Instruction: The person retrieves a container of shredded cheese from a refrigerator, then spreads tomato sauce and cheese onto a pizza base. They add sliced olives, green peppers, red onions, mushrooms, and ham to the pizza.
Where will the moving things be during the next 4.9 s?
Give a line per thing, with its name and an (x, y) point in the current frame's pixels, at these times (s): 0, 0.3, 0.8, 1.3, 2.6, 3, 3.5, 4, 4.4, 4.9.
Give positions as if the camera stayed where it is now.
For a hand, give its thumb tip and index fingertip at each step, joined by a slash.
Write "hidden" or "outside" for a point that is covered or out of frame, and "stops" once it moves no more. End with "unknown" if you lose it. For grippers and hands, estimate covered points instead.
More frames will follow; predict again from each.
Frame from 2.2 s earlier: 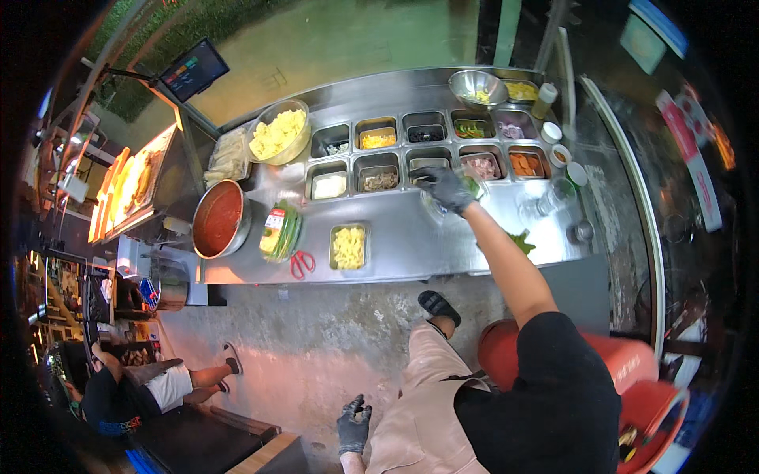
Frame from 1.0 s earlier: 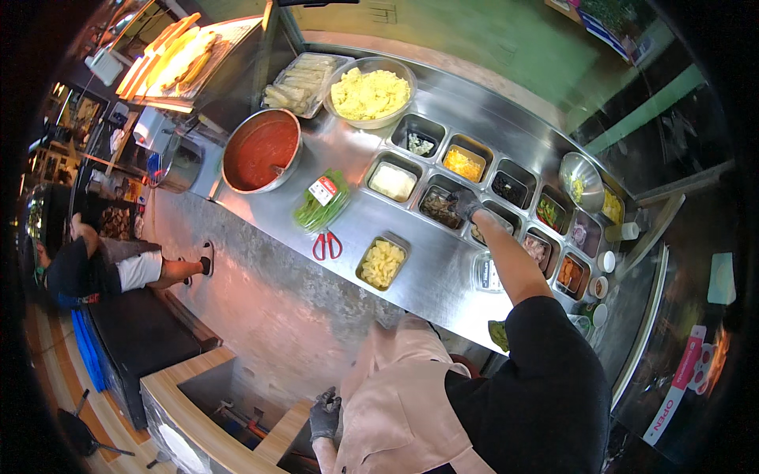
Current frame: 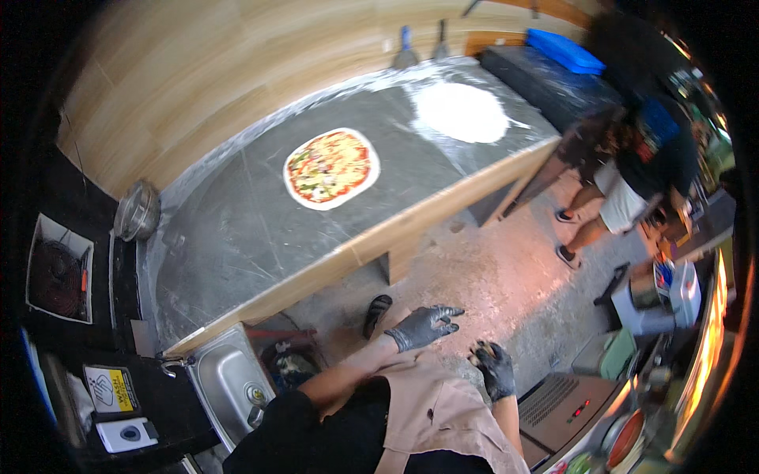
handful of sliced mushrooms: (480, 352) (330, 190) (303, 148) hidden (303, 152) (309, 158) (314, 159) (349, 144) (548, 375) outside
left hand: (455, 329)/(461, 314) (339, 216)/(344, 206) (306, 166)/(308, 162) (315, 185)/(322, 178) (320, 200)/(321, 194) (322, 205)/(324, 201) (322, 201)/(322, 195) (321, 215)/(324, 209) (416, 287)/(423, 286) (516, 399)/(518, 397)
right hand: (478, 352)/(481, 340) (350, 219)/(350, 216) (321, 174)/(320, 179) (316, 192)/(313, 191) (326, 194)/(327, 190) (326, 203)/(329, 194) (341, 202)/(343, 193) (367, 200)/(366, 196) (517, 370)/(523, 361) outside

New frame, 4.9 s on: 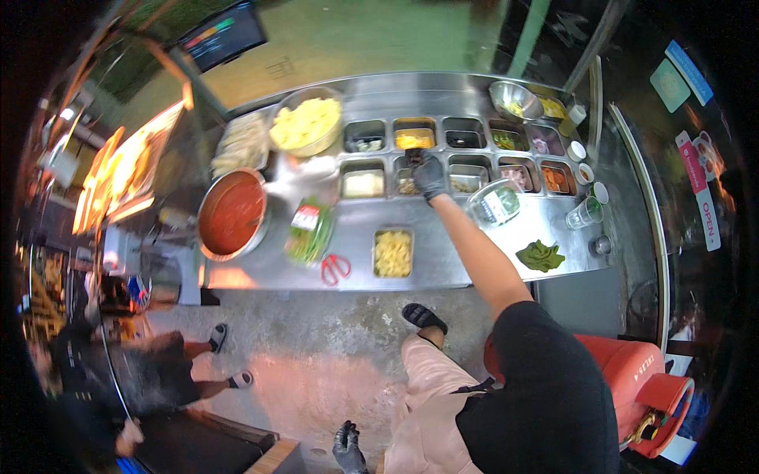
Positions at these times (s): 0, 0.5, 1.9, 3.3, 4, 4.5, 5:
handful of small brown topping pieces: (466, 185) (464, 178) outside outside outside outside outside
left hand: (351, 432)/(347, 423) (359, 379)/(353, 369) (344, 470)/(332, 464) outside stops
right hand: (409, 163)/(411, 158) (456, 180)/(460, 178) (342, 462)/(339, 458) outside outside outside outside

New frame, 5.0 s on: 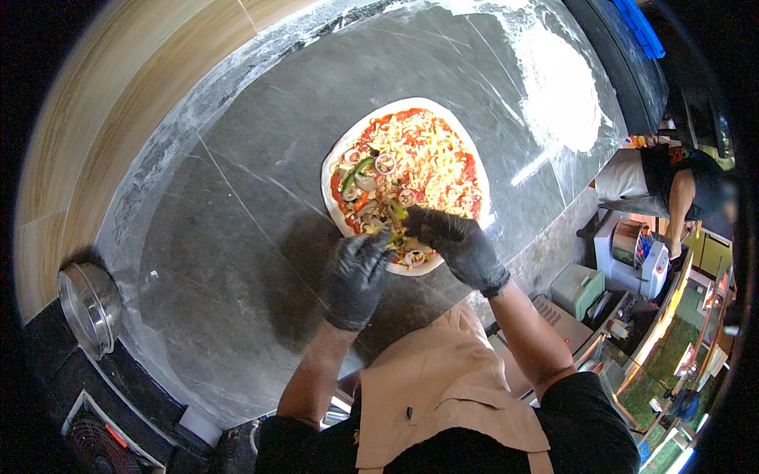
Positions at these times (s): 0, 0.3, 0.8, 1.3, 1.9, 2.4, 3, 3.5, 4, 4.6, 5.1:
clear plastic clamshell of green herbs: hidden hidden hidden hidden hidden hidden (496, 452) (485, 432) (501, 425) stops
handful of small brown topping pieces: (403, 225) (409, 266) (409, 249) (409, 232) hidden hidden hidden hidden hidden hidden hidden
handful of pink ham pieces: hidden hidden hidden hidden hidden hidden (484, 450) (484, 450) (470, 434) (469, 440) (509, 458)
left hand: (385, 255)/(388, 231) (410, 290)/(417, 272) (417, 294)/(421, 283) (395, 252)/(394, 240) (318, 278)/(317, 266) (479, 347)/(480, 345) (507, 355)/(503, 349) (523, 351)/(520, 345) (518, 374)/(517, 367) (518, 369)/(516, 363) (523, 392)/(523, 387)
right hand: (422, 236)/(412, 214) (419, 289)/(412, 262) (430, 295)/(421, 282) (420, 234)/(417, 221) (492, 301)/(490, 292) (520, 358)/(521, 352) (506, 440)/(507, 440) (476, 439)/(470, 439) (464, 423)/(461, 421) (462, 430)/(460, 430) (495, 448)/(494, 445)

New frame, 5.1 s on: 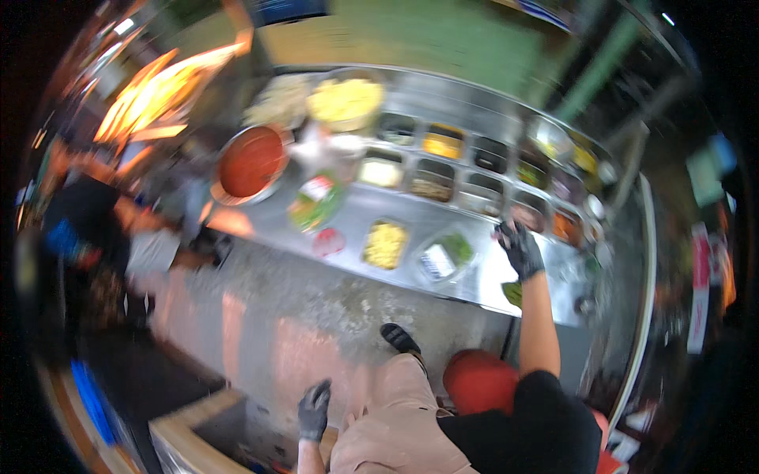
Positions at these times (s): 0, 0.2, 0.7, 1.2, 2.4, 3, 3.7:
handful of pink ham pieces: (503, 233) (324, 392) outside outside outside stops
left hand: (329, 393)/(327, 383) (326, 407)/(315, 391) outside outside outside outside outside
right hand: (503, 227)/(499, 229) (352, 358)/(349, 354) outside outside outside outside outside

